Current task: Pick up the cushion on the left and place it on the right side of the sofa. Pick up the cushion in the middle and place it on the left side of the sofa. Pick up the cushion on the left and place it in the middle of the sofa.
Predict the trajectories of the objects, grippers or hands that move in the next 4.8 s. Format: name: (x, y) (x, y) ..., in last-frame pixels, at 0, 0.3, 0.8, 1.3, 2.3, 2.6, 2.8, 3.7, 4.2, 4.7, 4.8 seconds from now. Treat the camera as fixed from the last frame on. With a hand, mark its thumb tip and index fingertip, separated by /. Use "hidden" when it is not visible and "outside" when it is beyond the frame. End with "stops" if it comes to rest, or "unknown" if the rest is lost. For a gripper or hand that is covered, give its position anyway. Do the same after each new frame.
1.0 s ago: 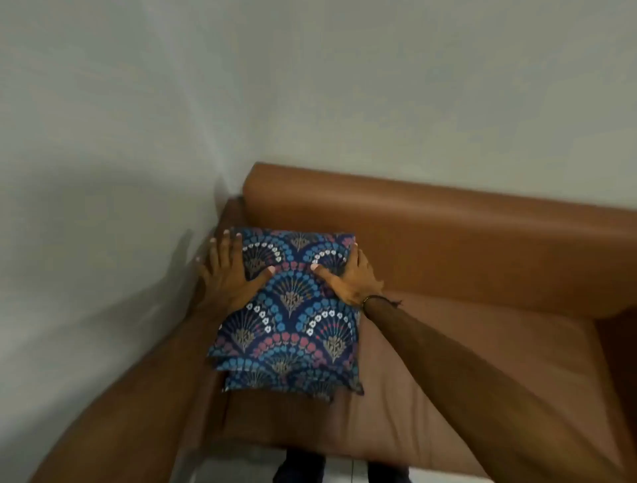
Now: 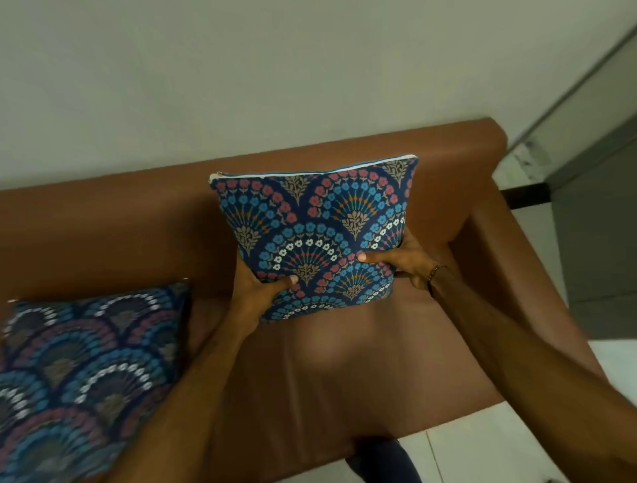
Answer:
blue patterned cushion: (318, 239) (404, 238) (428, 243) stops
blue patterned cushion: (88, 378) (88, 378) (88, 378) (88, 378) (293, 256) (302, 268) stops
blue patterned cushion: hidden hidden hidden hidden (105, 387) (105, 387) (105, 387) (126, 297) (138, 300) (90, 312) (90, 312)
left hand: (299, 283)/(261, 244) (398, 275)/(358, 249) unknown
right hand: (360, 261)/(377, 231) (442, 260)/(454, 233) unknown

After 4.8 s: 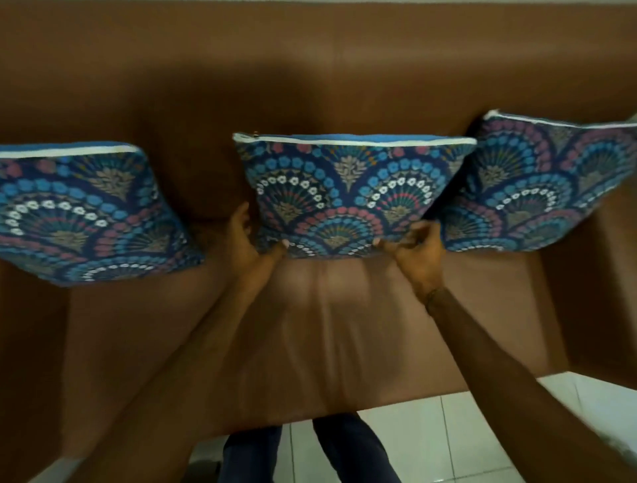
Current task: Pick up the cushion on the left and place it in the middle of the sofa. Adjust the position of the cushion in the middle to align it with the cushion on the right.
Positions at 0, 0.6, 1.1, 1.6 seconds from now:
blue patterned cushion: (344, 197) (323, 191) (310, 195) (310, 195)
left hand: (288, 244)/(247, 209) (295, 226)/(247, 197) (361, 240)/(342, 233) (529, 211)/(470, 175)
right hand: (372, 240)/(405, 229) (365, 223)/(403, 185) (451, 220)/(469, 207) (571, 201)/(583, 176)

